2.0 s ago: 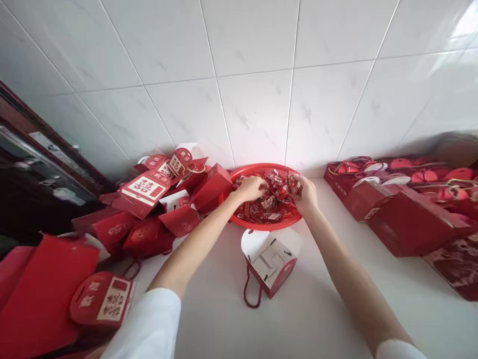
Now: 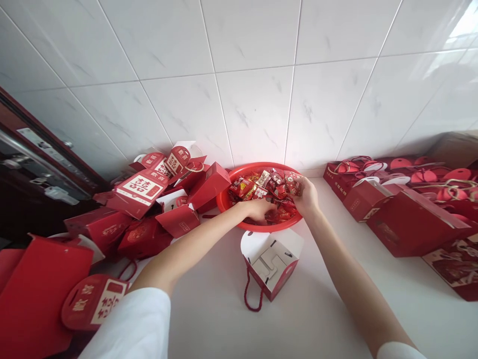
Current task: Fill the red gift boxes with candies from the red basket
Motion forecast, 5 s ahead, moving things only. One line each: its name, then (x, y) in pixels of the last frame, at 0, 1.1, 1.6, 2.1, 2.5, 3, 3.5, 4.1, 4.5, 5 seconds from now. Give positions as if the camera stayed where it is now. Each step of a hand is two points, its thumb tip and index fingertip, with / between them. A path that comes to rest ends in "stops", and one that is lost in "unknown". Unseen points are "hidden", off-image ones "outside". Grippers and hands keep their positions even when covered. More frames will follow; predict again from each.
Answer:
handful of red wrapped candies: (294, 186) (292, 187) (289, 187) (282, 185) (285, 185) (287, 186) (278, 187) (292, 216) (289, 220) (272, 216)
left hand: (264, 226)/(274, 219) (274, 213)/(279, 212) (274, 183)/(276, 184) (277, 185)/(277, 185) (267, 194)/(273, 194) (253, 218)/(263, 215) (268, 189)/(268, 182) (265, 230)/(271, 231) (272, 240)/(277, 233) (269, 221)/(267, 225)
right hand: (294, 180)/(298, 181) (292, 179)/(290, 174) (287, 179)/(289, 178) (282, 179)/(285, 181) (285, 177)/(289, 179) (286, 177)/(290, 178) (281, 177)/(283, 179) (278, 207)/(275, 202) (275, 211)/(279, 207) (273, 203)/(279, 203)

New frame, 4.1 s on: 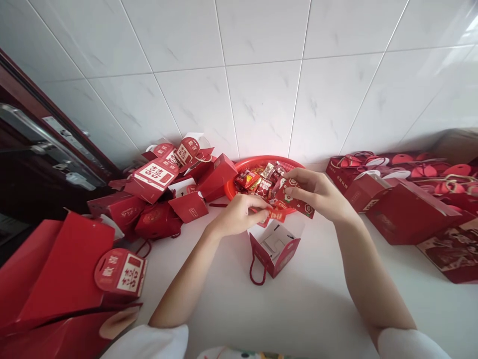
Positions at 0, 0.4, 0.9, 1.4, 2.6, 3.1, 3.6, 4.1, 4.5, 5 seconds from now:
red gift box with cord handles: (275, 248) (275, 248) (275, 248) (275, 248) (274, 251) (272, 253) (275, 254) (274, 255) stops
handful of red wrapped candies: (295, 198) (292, 202) (276, 199) (264, 198) (273, 247) (271, 253) (275, 254) (275, 254) hidden hidden
left hand: (269, 212)/(275, 214) (276, 221)/(281, 216) (274, 203)/(272, 208) (259, 196)/(257, 203) (256, 255)/(263, 224) (254, 254)/(258, 228) (259, 271)/(258, 239) (260, 253)/(247, 254) (259, 255)/(252, 245) (267, 261)/(272, 234)
right hand: (283, 190)/(280, 186) (280, 192)/(284, 190) (279, 184)/(284, 187) (271, 210)/(273, 214) (282, 232)/(272, 236) (264, 254)/(275, 260) (291, 238)/(287, 229) (295, 251)/(287, 227) (289, 268)/(288, 254) (286, 271)/(297, 256)

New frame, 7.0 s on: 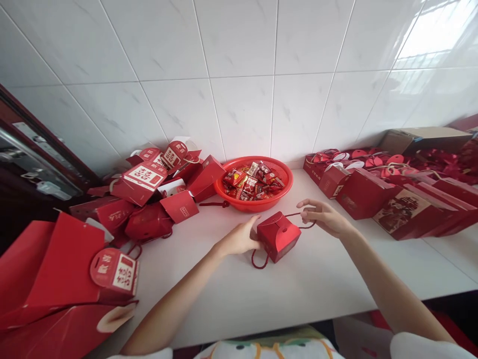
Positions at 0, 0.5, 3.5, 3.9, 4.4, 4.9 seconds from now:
red gift box with cord handles: (279, 236) (297, 224) hidden hidden hidden hidden
red gift box with cream label: (140, 182) (140, 182) (140, 181) (260, 214) (269, 234) (263, 235)
left hand: (265, 248)/(263, 215) (284, 192)/(285, 181) (162, 170)/(134, 147) (242, 231)/(249, 174) (261, 248)/(262, 213) (243, 234)/(255, 237)
right hand: (299, 214)/(298, 209) (303, 197)/(301, 187) (285, 223)/(284, 229) (296, 212)/(285, 205) (283, 225)/(278, 210) (283, 218)/(275, 223)

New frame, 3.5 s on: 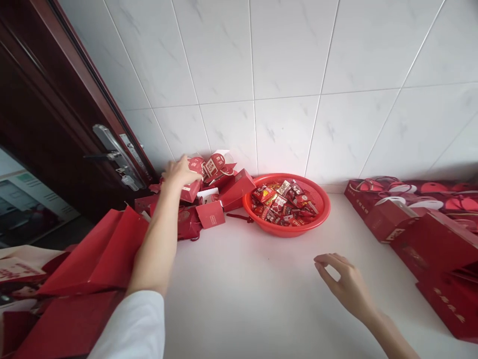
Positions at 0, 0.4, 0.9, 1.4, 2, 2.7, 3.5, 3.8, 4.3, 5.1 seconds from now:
red gift box with cream label: (185, 185) (287, 246) (294, 268) (287, 268) (286, 269) (283, 267) (285, 261) stops
left hand: (203, 179)/(186, 157) (265, 265)/(281, 200) (283, 286)/(289, 242) (266, 261)/(278, 269) (281, 283)/(278, 235) (273, 277)/(262, 237) (274, 262)/(269, 236) (272, 256)/(271, 236) (276, 206)/(276, 204) (280, 230)/(290, 228)
right hand: (316, 261)/(314, 267) (333, 255)/(318, 240) (313, 265)/(308, 243) (314, 256)/(304, 258) (301, 261)/(301, 241) (307, 268)/(294, 237) (307, 262)/(300, 244) (311, 246)/(308, 243) (298, 193)/(306, 198) (300, 192)/(302, 193)

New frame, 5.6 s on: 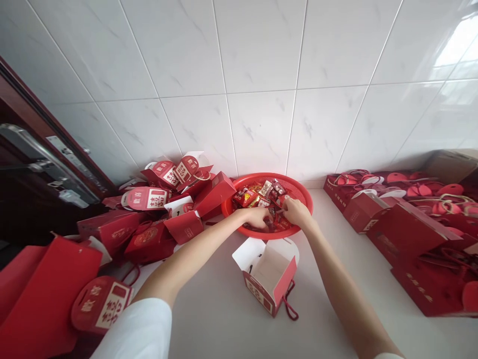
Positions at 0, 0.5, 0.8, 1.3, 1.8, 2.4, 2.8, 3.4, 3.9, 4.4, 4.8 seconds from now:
left hand: (265, 232)/(270, 231) (276, 209)/(271, 211) (276, 198)/(271, 212) (268, 217)/(269, 219) (269, 235)/(275, 224) (270, 205)/(277, 195) (272, 203)/(277, 197) (276, 203)/(276, 196) (275, 204)/(277, 199) (276, 205)/(274, 200) (275, 201)/(274, 196)
right hand: (282, 212)/(287, 210) (285, 189)/(288, 193) (285, 193)/(283, 191) (283, 190)/(284, 192) (283, 191)/(284, 192) (283, 190)/(285, 191) (277, 196)/(279, 195) (274, 200)/(274, 199) (274, 201)/(274, 198) (274, 204)/(274, 200) (274, 207)/(273, 203)

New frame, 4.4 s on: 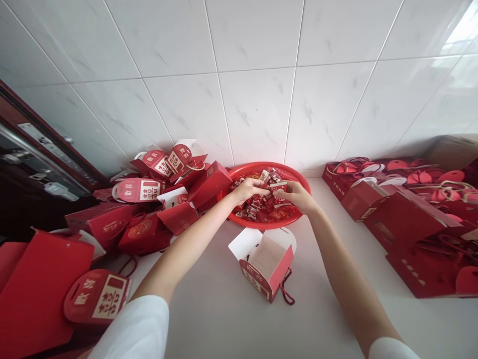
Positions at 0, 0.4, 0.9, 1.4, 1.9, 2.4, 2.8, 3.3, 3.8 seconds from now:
left hand: (273, 195)/(271, 190) (272, 191)/(271, 186) (273, 187)/(271, 186) (261, 189)/(270, 185) (261, 203)/(270, 203) (276, 220)/(278, 220) (269, 203)/(270, 207) (265, 195)/(268, 196) (262, 190)/(270, 186)
right hand: (271, 194)/(271, 190) (271, 197)/(270, 193) (272, 192)/(271, 190) (273, 185)/(274, 182) (276, 181)/(276, 185) stops

